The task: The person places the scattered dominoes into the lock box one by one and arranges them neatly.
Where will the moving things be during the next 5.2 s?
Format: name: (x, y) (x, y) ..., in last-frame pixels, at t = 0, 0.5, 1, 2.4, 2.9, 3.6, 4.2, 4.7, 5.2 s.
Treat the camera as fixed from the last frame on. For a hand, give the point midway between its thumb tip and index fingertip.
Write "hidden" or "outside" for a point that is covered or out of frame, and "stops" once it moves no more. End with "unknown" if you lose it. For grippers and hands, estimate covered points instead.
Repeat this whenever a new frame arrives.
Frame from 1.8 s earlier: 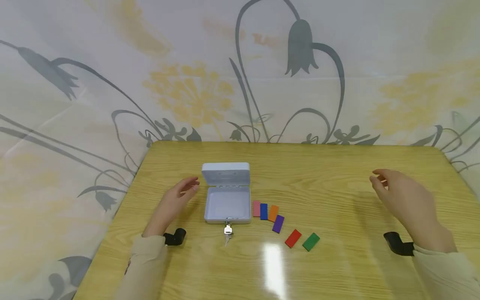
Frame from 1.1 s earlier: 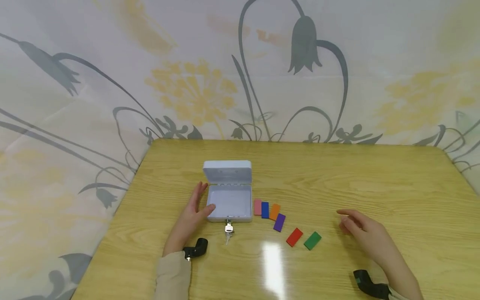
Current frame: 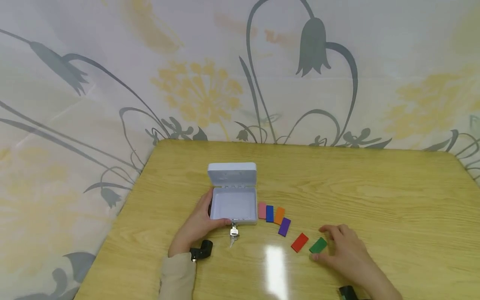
green domino: (319, 246) (321, 239) (322, 236) (288, 205) (262, 197) (242, 196) (229, 197) (223, 197) (220, 199)
right hand: (316, 240) (319, 239) (319, 236) (287, 207) (263, 199) (244, 196) (231, 198) (225, 198) (223, 198)

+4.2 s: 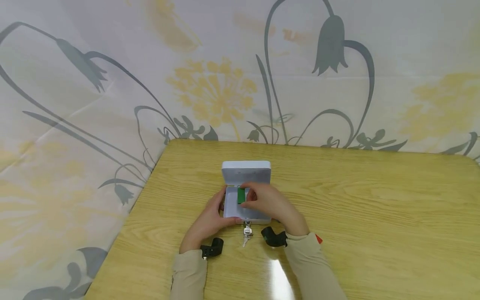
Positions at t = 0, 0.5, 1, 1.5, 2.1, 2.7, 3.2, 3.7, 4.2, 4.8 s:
green domino: (241, 196) (235, 196) (232, 198) (232, 201) stops
right hand: (243, 197) (237, 197) (234, 198) (233, 200) (232, 201) (231, 201) (231, 200) (233, 197) (237, 198) (264, 205)

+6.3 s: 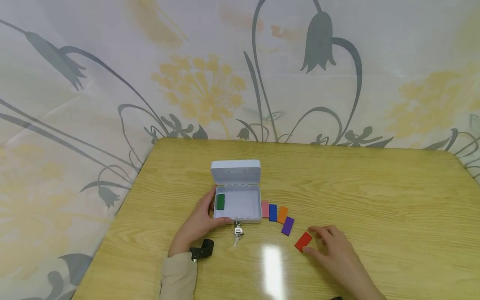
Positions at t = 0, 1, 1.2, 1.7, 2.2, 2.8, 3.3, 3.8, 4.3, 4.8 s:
red domino: (303, 242) (307, 241) (307, 243) (306, 238) (302, 225) (276, 213) (257, 209) (246, 199) (236, 195) (230, 195)
right hand: (306, 237) (308, 241) (307, 242) (307, 237) (303, 225) (277, 214) (259, 210) (248, 201) (239, 196) (234, 196)

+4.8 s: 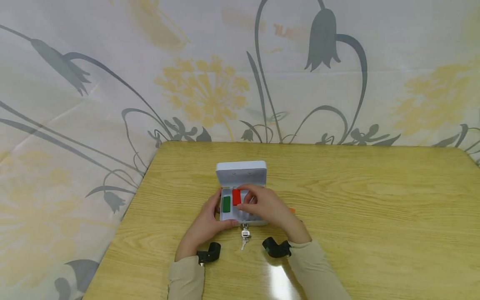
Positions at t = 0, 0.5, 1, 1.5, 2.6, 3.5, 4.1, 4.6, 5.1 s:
right hand: (239, 198) (237, 198) (237, 201) (237, 202) (236, 203) (236, 197) (245, 194) (256, 195) (280, 199)

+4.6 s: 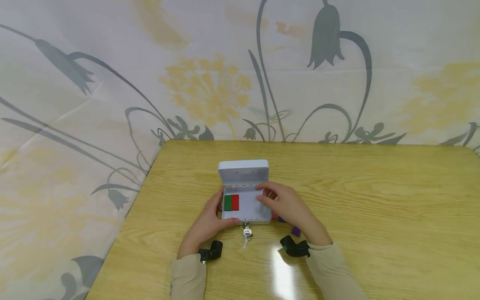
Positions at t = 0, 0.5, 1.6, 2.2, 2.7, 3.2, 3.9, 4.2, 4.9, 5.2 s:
purple domino: (296, 231) (296, 231) (296, 231) (300, 225) (300, 226) (301, 227) (302, 222) (301, 218) (297, 211) (290, 211)
right hand: (258, 194) (282, 198) (299, 218) (297, 227) (298, 228) (297, 230) (300, 224) (299, 221) (294, 212) (289, 213)

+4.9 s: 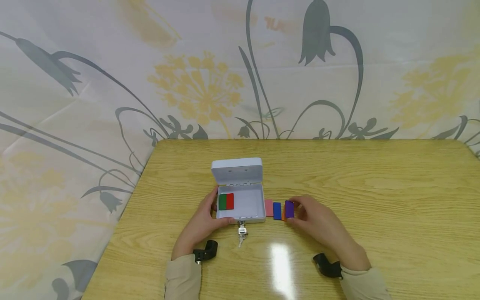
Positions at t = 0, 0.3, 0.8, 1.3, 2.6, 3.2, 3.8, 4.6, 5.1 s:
purple domino: (289, 209) (283, 210) (276, 210) (269, 202) (245, 193) (240, 196) (240, 197) stops
right hand: (289, 210) (284, 211) (276, 210) (271, 204) (247, 195) (242, 198) stops

